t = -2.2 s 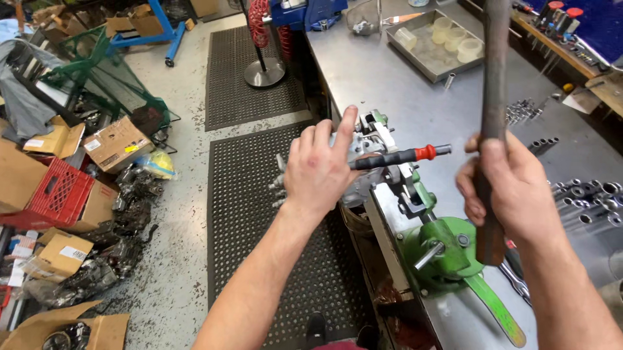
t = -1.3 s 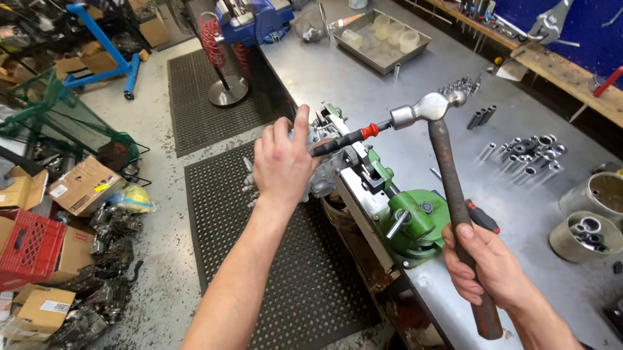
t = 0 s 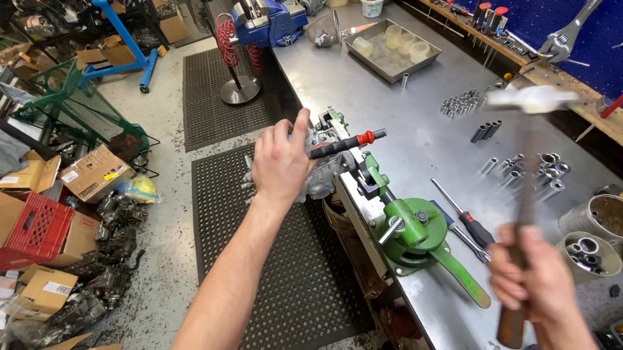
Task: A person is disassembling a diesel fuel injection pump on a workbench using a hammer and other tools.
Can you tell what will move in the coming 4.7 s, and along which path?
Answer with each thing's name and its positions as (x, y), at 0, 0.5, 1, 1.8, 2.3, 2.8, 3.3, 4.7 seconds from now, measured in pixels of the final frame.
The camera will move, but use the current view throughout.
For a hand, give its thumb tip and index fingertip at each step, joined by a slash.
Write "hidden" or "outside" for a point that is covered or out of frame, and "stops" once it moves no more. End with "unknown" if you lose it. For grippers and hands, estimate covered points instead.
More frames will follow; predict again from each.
ball-peen hammer with wooden handle: (524, 199) (436, 218) (490, 209) (447, 215) (565, 216) (462, 214) (444, 220) (581, 306)
left hand: (332, 148)/(302, 111) (330, 147)/(300, 107) (329, 147)/(302, 108) (331, 150)/(301, 109) (328, 148)/(299, 109) (329, 145)/(301, 108) (338, 159)/(301, 108) (341, 162)/(297, 107)
right hand: (511, 233)/(492, 251) (436, 245)/(428, 266) (482, 240)/(468, 259) (448, 242)/(435, 260) (547, 232)/(517, 238) (455, 245)/(438, 261) (444, 249)/(434, 269) (604, 282)/(607, 284)

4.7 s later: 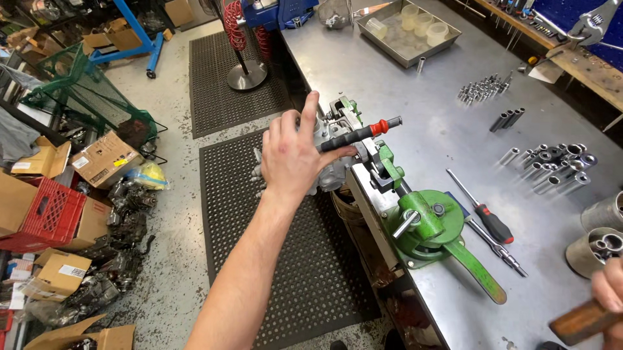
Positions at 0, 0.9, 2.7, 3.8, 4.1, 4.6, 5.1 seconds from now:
ball-peen hammer with wooden handle: (608, 309) (491, 222) hidden (431, 146) (431, 148) (414, 149) (414, 149)
punch with black and red grip: (352, 137) (357, 191) (438, 133) hidden hidden (406, 153) (406, 153)
left hand: (355, 152)/(309, 93) (350, 178)/(339, 143) (270, 178)/(259, 165) (265, 179)/(259, 167) (270, 181)/(258, 167) (270, 180)/(256, 178) (268, 179)/(263, 193)
right hand: outside (480, 261)/(466, 277) (463, 150)/(448, 156) (442, 168)/(454, 160) (436, 164)/(453, 153) (299, 173)/(299, 156) (269, 177)/(261, 165)

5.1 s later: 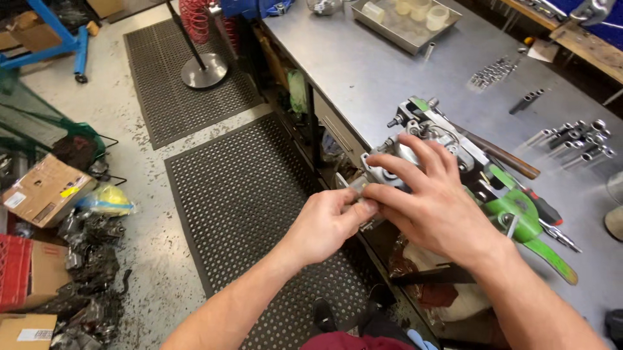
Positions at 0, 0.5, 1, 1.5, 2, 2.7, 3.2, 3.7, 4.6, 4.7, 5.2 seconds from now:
left hand: (375, 205)/(365, 222) (369, 198)/(369, 224) (370, 201)/(368, 215) (367, 202)/(364, 211) (346, 219)/(349, 225) (377, 212)/(359, 199) (378, 214)/(361, 200) (372, 214)/(361, 206) (376, 208)/(360, 204) (374, 206)/(360, 205) (360, 199)/(364, 219)
right hand: (379, 203)/(370, 190) (374, 206)/(369, 190) (381, 198)/(374, 191) (378, 206)/(368, 183) (361, 205)/(358, 205) (385, 203)/(371, 193) (379, 200)/(366, 192) (377, 200)/(370, 192) (383, 205)/(367, 194) (382, 207)/(366, 194) (374, 218)/(361, 201)

